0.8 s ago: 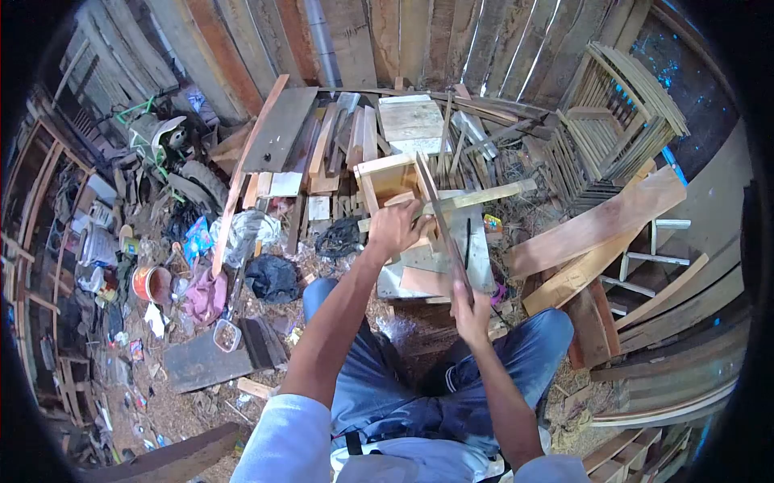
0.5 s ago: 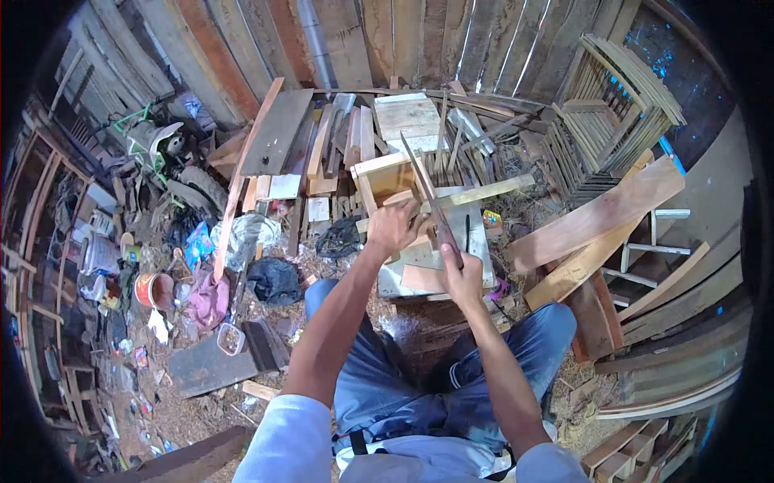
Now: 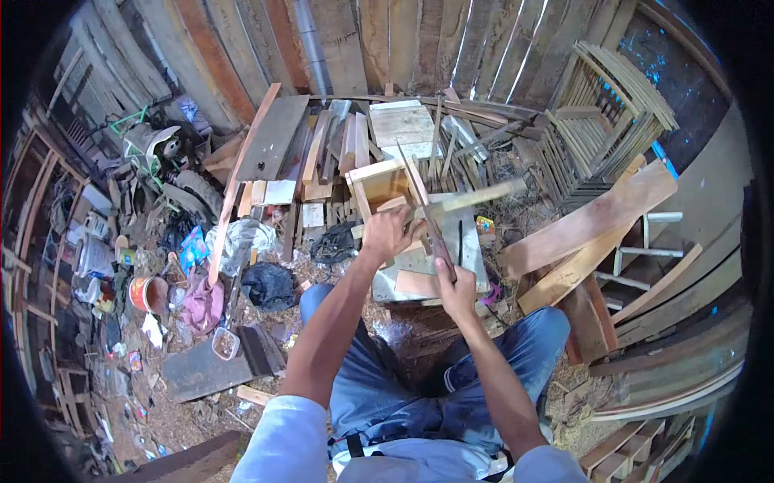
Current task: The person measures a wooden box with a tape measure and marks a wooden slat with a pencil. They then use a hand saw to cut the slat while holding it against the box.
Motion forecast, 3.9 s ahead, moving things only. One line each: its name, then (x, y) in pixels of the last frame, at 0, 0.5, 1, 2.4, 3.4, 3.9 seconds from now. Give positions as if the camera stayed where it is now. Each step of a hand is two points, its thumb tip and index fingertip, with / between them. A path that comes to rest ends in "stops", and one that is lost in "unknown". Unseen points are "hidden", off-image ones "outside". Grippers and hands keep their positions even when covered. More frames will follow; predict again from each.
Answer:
hand saw: (428, 217) (443, 256) (448, 238) (440, 238) (449, 251) (455, 251)
left hand: (423, 223)/(408, 214) (422, 217)/(409, 206) (422, 219)/(411, 208) (419, 220)/(408, 208) (430, 218)/(418, 206) (432, 219)/(421, 205)
right hand: (439, 260)/(445, 278) (459, 309)/(462, 328) (465, 285)/(464, 309) (455, 285)/(459, 306) (463, 303)/(468, 329) (464, 295)/(466, 316)

